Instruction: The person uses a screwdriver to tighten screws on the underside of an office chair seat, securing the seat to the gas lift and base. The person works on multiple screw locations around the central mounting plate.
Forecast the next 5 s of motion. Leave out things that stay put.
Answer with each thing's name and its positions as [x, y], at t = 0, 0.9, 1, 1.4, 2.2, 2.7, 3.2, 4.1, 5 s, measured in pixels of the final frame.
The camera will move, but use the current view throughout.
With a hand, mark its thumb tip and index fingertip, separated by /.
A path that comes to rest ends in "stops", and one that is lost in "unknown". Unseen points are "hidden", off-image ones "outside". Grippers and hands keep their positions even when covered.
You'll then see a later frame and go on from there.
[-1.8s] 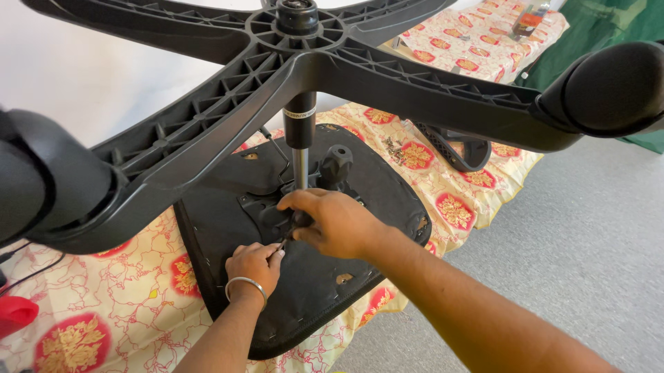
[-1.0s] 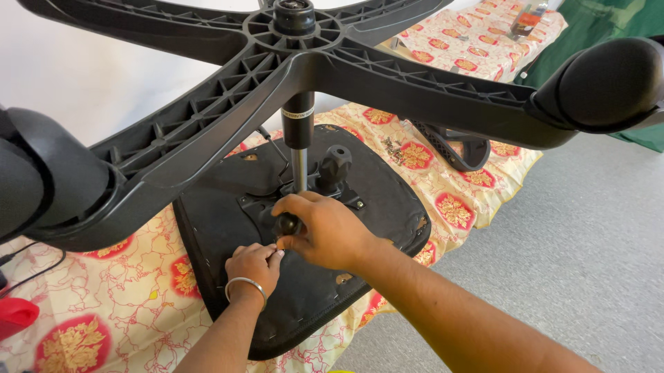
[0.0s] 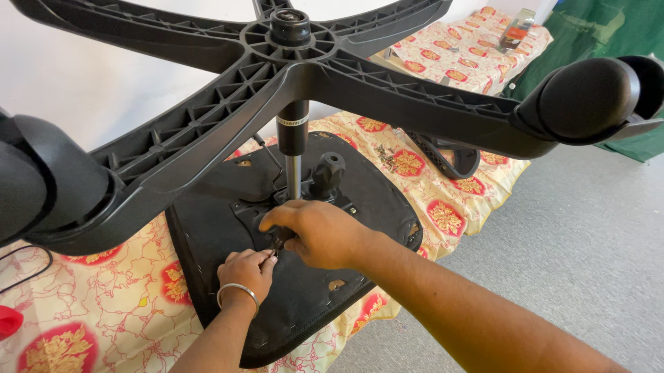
black-handled screwdriver: [279, 239] [268, 252] [271, 248] [280, 236] [274, 234] [273, 233] [279, 226] [278, 219] [267, 227]
right hand: [284, 248]/[262, 226] [281, 264]/[250, 249] [284, 257]/[255, 240] [277, 258]/[264, 227] [263, 254]/[269, 218] [263, 252]/[264, 216] [282, 245]/[272, 208] [275, 233]/[275, 208] [266, 242]/[252, 218]

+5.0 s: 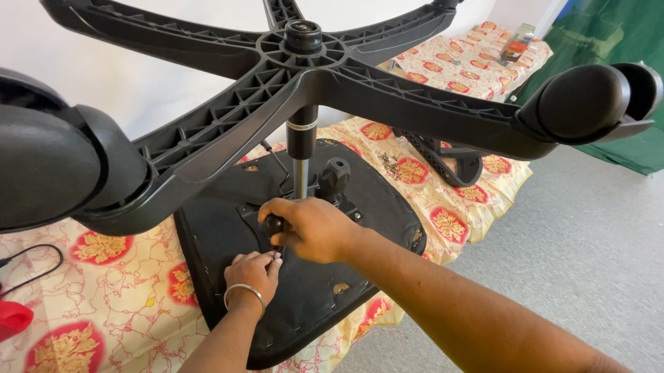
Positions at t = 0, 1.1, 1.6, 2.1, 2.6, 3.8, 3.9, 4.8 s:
black-handled screwdriver: [276, 229] [282, 228] [283, 234] [283, 245] [281, 247] [287, 237] stops
right hand: [277, 242]/[264, 218] [278, 249]/[271, 217] [282, 255]/[265, 222] [287, 264]/[265, 237] [290, 264]/[268, 242] [278, 262]/[277, 223] [285, 260]/[267, 231] [280, 259]/[268, 227]

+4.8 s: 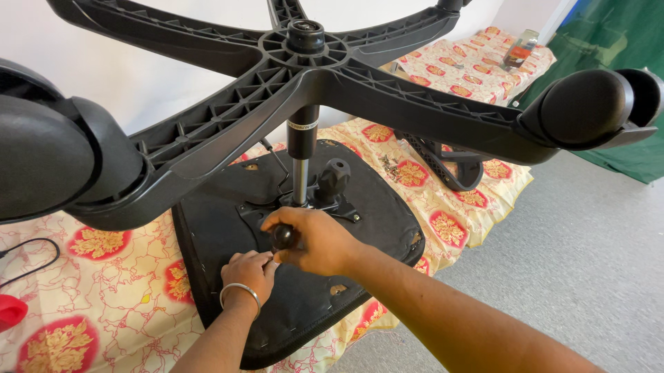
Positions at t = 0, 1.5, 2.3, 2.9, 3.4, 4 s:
black-handled screwdriver: [281, 239] [276, 235] [275, 238] [272, 234] stops
right hand: [278, 260]/[266, 227] [271, 255]/[261, 227] [281, 255]/[261, 227] [274, 251]/[259, 222] [275, 239]/[255, 208] [263, 245]/[258, 217]

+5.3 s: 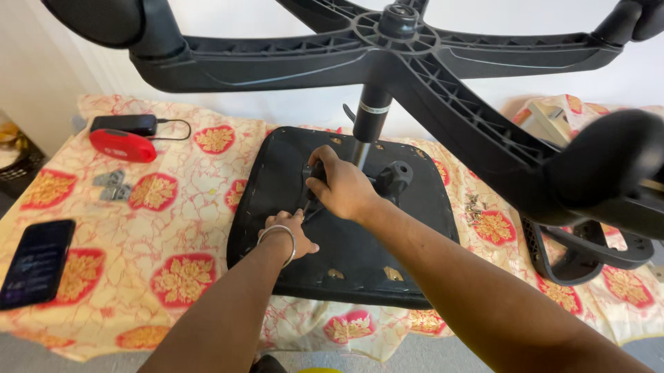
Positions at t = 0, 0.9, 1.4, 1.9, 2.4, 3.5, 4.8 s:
black-handled screwdriver: [314, 184] [287, 188] [282, 180] [280, 174] [277, 176] [282, 178] [282, 176]
black five-legged chair base with casters: [394, 39] [394, 39] [368, 15] stops
left hand: [316, 248]/[297, 210] [298, 207]/[293, 213] [293, 200]/[287, 210] [286, 197]/[281, 205] [279, 198]/[273, 208] [288, 201]/[271, 206] [285, 199]/[277, 209]
right hand: [311, 183]/[317, 161] [318, 177]/[304, 132] [373, 115]/[353, 81] [390, 114]/[368, 98] [319, 165]/[295, 130] [285, 185]/[285, 172] [292, 172]/[282, 148]

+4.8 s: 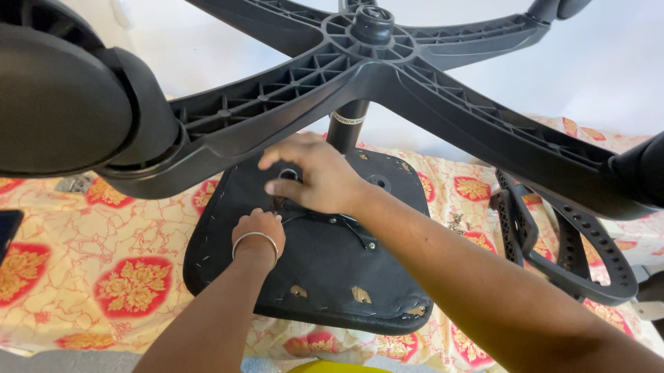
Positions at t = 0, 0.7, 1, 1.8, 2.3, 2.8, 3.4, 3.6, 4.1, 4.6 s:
left hand: [279, 217]/[270, 226] [275, 226]/[266, 231] [269, 227]/[267, 228] stops
right hand: [272, 192]/[266, 166] [287, 190]/[273, 178] [286, 186]/[275, 168] [281, 180]/[287, 160] [277, 189]/[278, 163] [276, 191]/[271, 165] [267, 196]/[255, 174] [265, 201]/[258, 174] [271, 206]/[254, 184] [271, 190]/[264, 166]

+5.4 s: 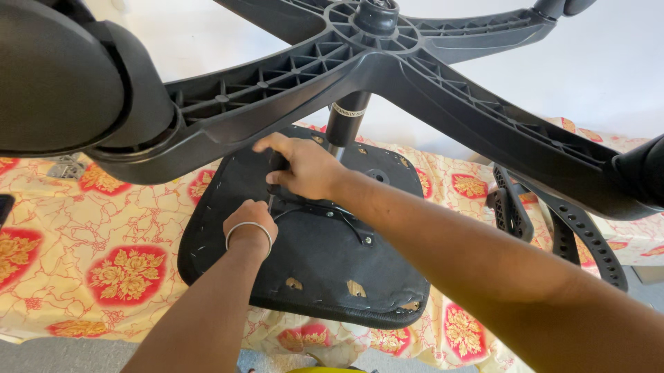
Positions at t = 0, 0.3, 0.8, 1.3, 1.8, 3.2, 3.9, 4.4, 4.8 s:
right hand: [269, 181]/[259, 148] [276, 182]/[258, 162] [267, 176]/[263, 148] [269, 185]/[267, 163] [283, 176]/[276, 156] [276, 174]/[272, 146] [286, 189]/[279, 179] [276, 176]/[268, 155] [270, 184]/[255, 154]

